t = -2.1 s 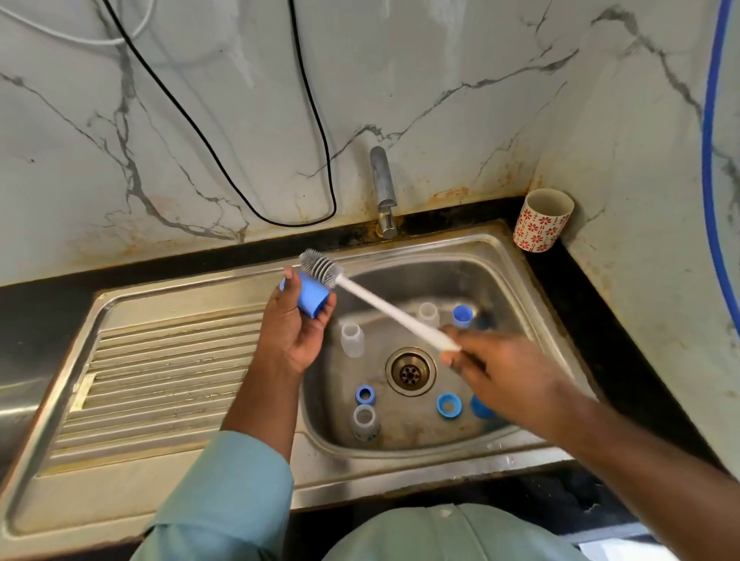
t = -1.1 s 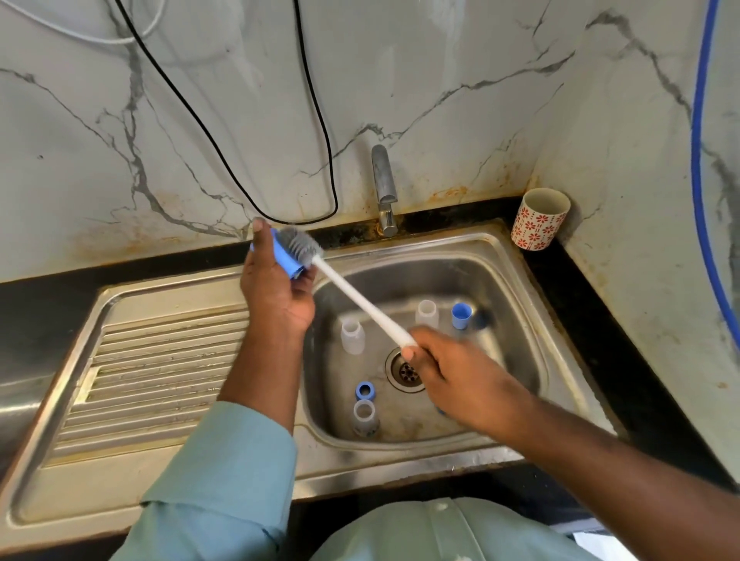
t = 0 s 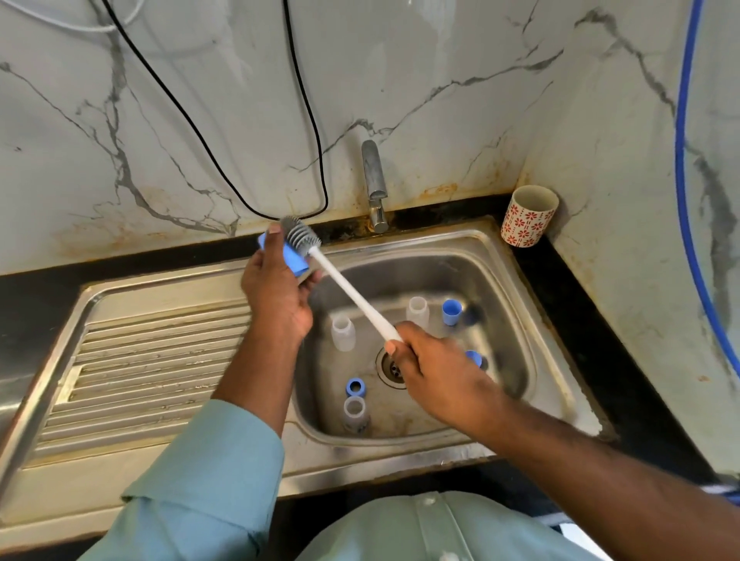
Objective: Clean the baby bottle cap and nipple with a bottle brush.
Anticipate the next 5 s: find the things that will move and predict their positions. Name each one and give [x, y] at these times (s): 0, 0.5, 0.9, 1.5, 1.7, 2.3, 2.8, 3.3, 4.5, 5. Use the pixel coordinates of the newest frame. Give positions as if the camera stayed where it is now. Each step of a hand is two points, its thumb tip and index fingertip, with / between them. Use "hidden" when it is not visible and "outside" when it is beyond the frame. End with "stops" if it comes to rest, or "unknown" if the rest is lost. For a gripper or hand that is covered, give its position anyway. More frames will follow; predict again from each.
white bottle brush with grey bristles: [372, 315] [385, 342] [388, 376] [384, 383] [382, 384] [403, 361] [386, 355] [400, 337] [399, 340] [424, 330]
light blue bottle cap: [288, 256] [301, 284] [316, 320] [316, 323] [305, 312] [333, 294] [299, 285] [300, 280] [308, 283] [353, 290]
left hand: [282, 228]/[291, 240] [311, 261]/[311, 267] [308, 305]/[317, 307] [318, 298]/[322, 305] [299, 291]/[316, 298] [319, 275]/[346, 288] [294, 268]/[311, 279] [322, 290]/[299, 256] [334, 291]/[305, 270] [368, 291]/[351, 274]
right hand: [386, 335]/[392, 346] [398, 362]/[400, 367] [404, 398]/[412, 412] [392, 402]/[402, 423] [391, 402]/[399, 422] [408, 382]/[411, 400] [394, 375]/[401, 391] [418, 361]/[420, 375] [417, 357]/[415, 368] [438, 347]/[438, 365]

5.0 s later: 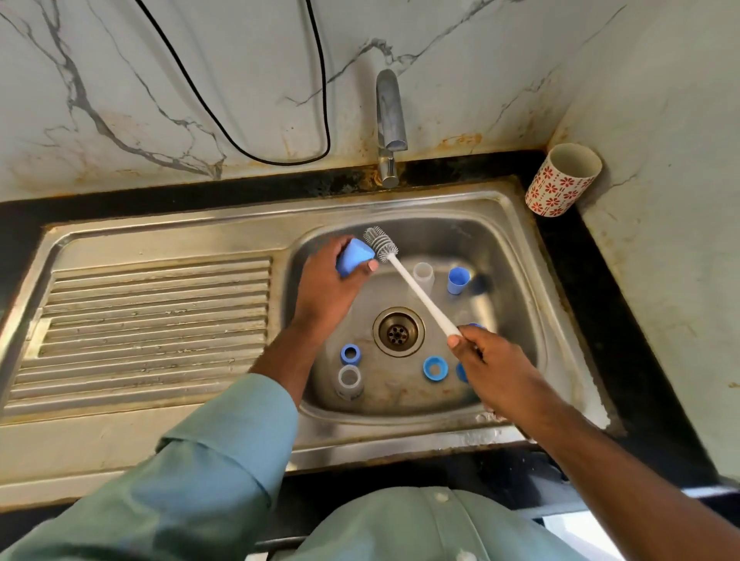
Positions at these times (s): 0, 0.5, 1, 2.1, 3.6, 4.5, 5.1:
white bottle brush with grey bristles: [436, 312] [451, 294] [460, 299] [536, 358] [438, 344] [422, 375] [414, 341]
light blue bottle cap: [355, 256] [386, 283] [370, 283] stops
darker blue domed bottle cap: [461, 372] [461, 372] [461, 372] [381, 304] [346, 250] [318, 256] [299, 258]
left hand: [374, 261]/[355, 240] [378, 281]/[382, 270] [385, 293]/[390, 286] [372, 292]/[385, 294] [330, 224]/[329, 228] [314, 225]/[292, 225] [290, 206]/[294, 218]
right hand: [451, 334]/[448, 352] [462, 312]/[459, 320] [470, 315]/[464, 324] [573, 386]/[556, 361] [467, 370]/[452, 354] [454, 399]/[435, 404] [437, 372]/[410, 334]

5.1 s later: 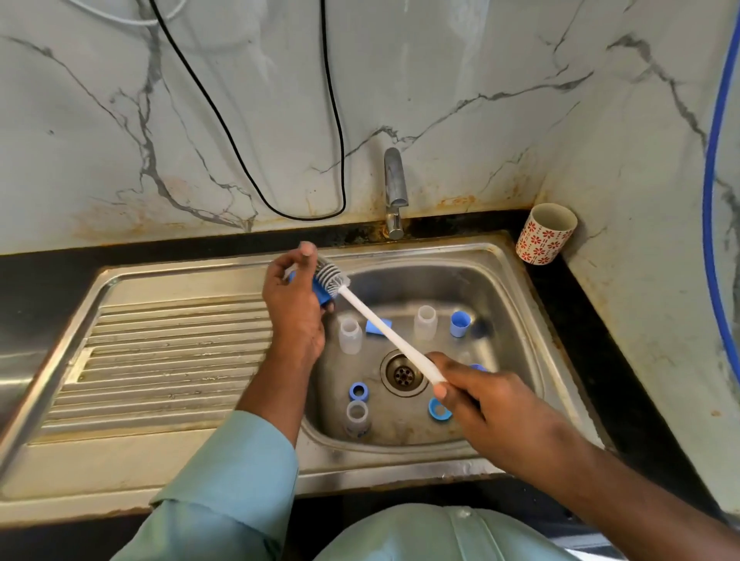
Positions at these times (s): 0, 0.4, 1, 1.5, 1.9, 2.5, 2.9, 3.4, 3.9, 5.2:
white bottle brush with grey bristles: [413, 354] [402, 337] [347, 363] [354, 368] [352, 398] [377, 378] [404, 341] [407, 335] [408, 341] [400, 319]
darker blue domed bottle cap: [318, 289] [297, 273] [275, 291] [291, 301] [280, 303] [316, 280] [348, 272] [352, 278] [339, 271] [342, 258]
left hand: [315, 245]/[316, 256] [306, 244]/[284, 248] [246, 264]/[269, 269] [269, 267]/[284, 284] [254, 273]/[279, 287] [308, 253]/[317, 267] [333, 250]/[349, 265] [358, 255]/[349, 265] [322, 248]/[335, 260] [333, 237]/[337, 255]
right hand: [431, 379]/[409, 349] [424, 359]/[406, 340] [365, 391]/[348, 397] [369, 406]/[359, 387] [358, 431]/[351, 401] [386, 408]/[373, 401] [416, 372]/[404, 366] [419, 364]/[405, 363] [418, 363]/[406, 371] [413, 345]/[399, 347]

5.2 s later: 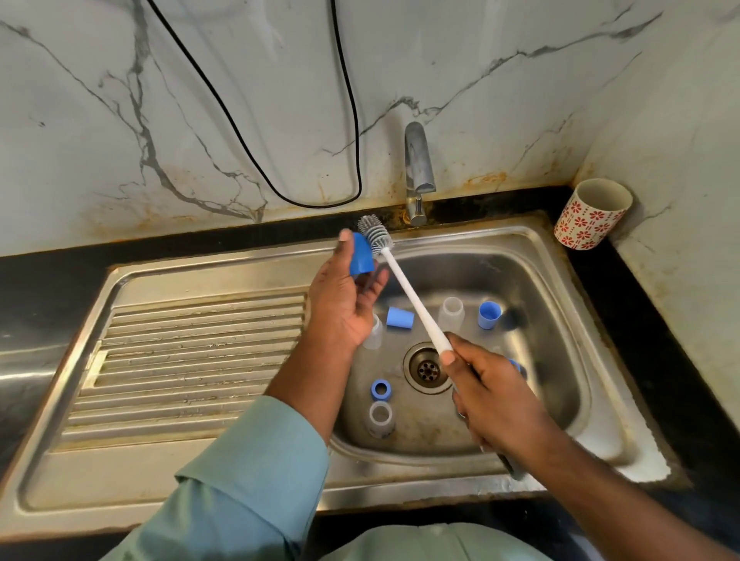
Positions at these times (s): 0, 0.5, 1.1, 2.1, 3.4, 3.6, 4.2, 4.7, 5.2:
white bottle brush with grey bristles: [430, 325] [426, 320] [417, 325] [429, 332] [435, 335] [442, 329] [477, 325] [500, 332] [575, 345]
darker blue domed bottle cap: [361, 254] [366, 265] [358, 270] [359, 287] [361, 271] [370, 274] [373, 264] [414, 287] [509, 396]
left hand: [350, 232]/[355, 250] [347, 249]/[368, 260] [338, 252]/[365, 262] [384, 244]/[377, 270] [369, 240]/[360, 258] [375, 249]/[365, 259] [401, 280]/[388, 238] [438, 277]/[404, 236] [529, 408]/[522, 383]
right hand: [446, 356]/[430, 358] [441, 349]/[427, 353] [432, 353]/[417, 342] [447, 360]/[433, 358] [452, 363]/[440, 361] [458, 356]/[445, 349] [505, 348]/[485, 327] [527, 364]/[510, 349] [583, 375]/[573, 358]

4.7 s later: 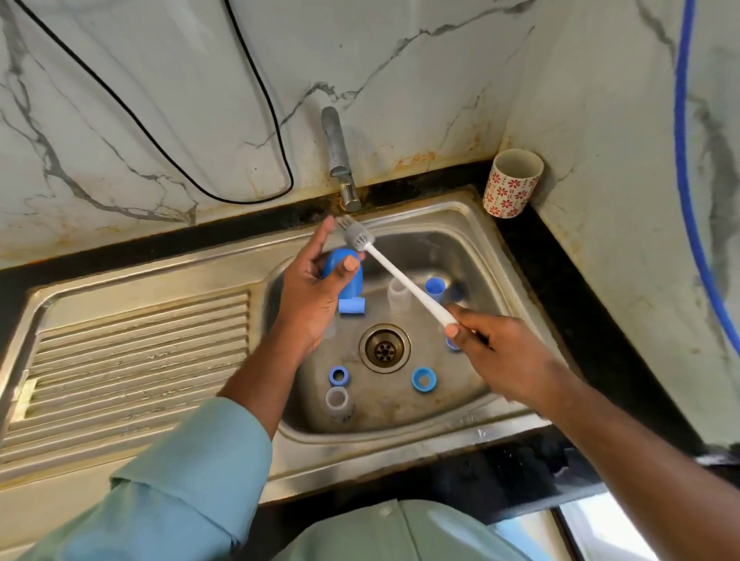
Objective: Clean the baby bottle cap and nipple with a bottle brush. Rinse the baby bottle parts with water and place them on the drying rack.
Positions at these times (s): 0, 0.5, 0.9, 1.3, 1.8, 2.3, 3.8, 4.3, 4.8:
white bottle brush with grey bristles: [428, 302] [495, 307] [510, 312] [512, 291] [554, 193] hidden [540, 171] stops
darker blue domed bottle cap: [343, 270] [455, 364] [450, 383] stops
clear baby bottle: [399, 296] [399, 296] [399, 296] [399, 296] [399, 296] [399, 296] [375, 273] [356, 276] [355, 275]
left hand: [361, 256]/[328, 221] [472, 370]/[466, 349] [472, 364]/[460, 355] [453, 331]/[453, 338] [479, 213]/[481, 181] [472, 207]/[477, 177] [347, 189]/[348, 193] [341, 186]/[339, 187] [337, 183]/[337, 187]
right hand: [450, 327]/[437, 316] [503, 331]/[492, 316] [522, 329]/[513, 313] [515, 304]/[513, 292] [563, 223]/[571, 218] [545, 182]/[563, 162] [372, 280]/[376, 253] [351, 267]/[349, 246] [352, 263]/[351, 253]

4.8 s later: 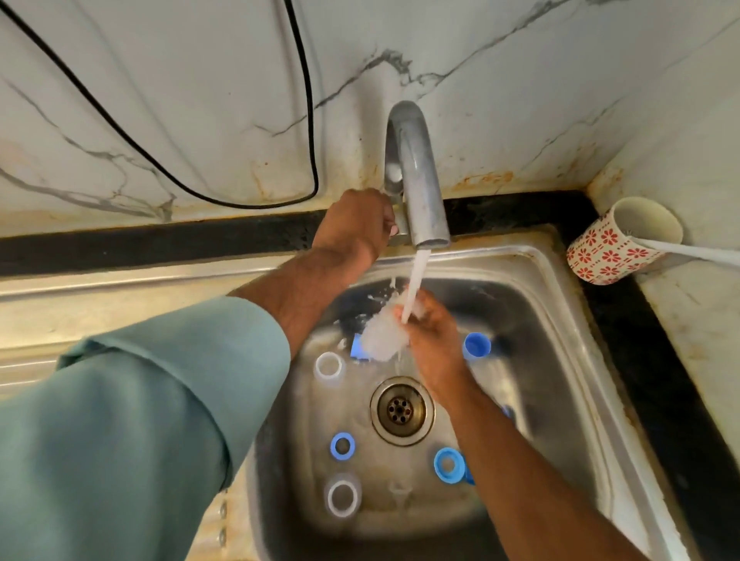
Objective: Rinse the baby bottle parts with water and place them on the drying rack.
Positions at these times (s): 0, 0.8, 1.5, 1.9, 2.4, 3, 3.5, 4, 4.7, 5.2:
clear baby bottle: [386, 331] [388, 340] [405, 336] [394, 336] [400, 335] [409, 334] [398, 330] [387, 327] [393, 342] [387, 363]
chrome tap handle: [393, 220] [398, 223] [399, 223] [397, 222] [390, 227] [383, 233] stops
left hand: [387, 212]/[384, 215] [401, 225]/[394, 205] [389, 217]/[388, 210] [392, 224]/[386, 215] [384, 229]/[373, 217] [371, 230]/[381, 236] stops
right hand: [385, 317]/[385, 303] [365, 352]/[367, 324] [381, 332]/[398, 306] [374, 340]/[387, 316] [376, 334]/[391, 312] [404, 318]/[390, 318] [393, 360]/[385, 320] [402, 304]/[387, 308] [403, 305]/[387, 321] [388, 320]/[380, 343]

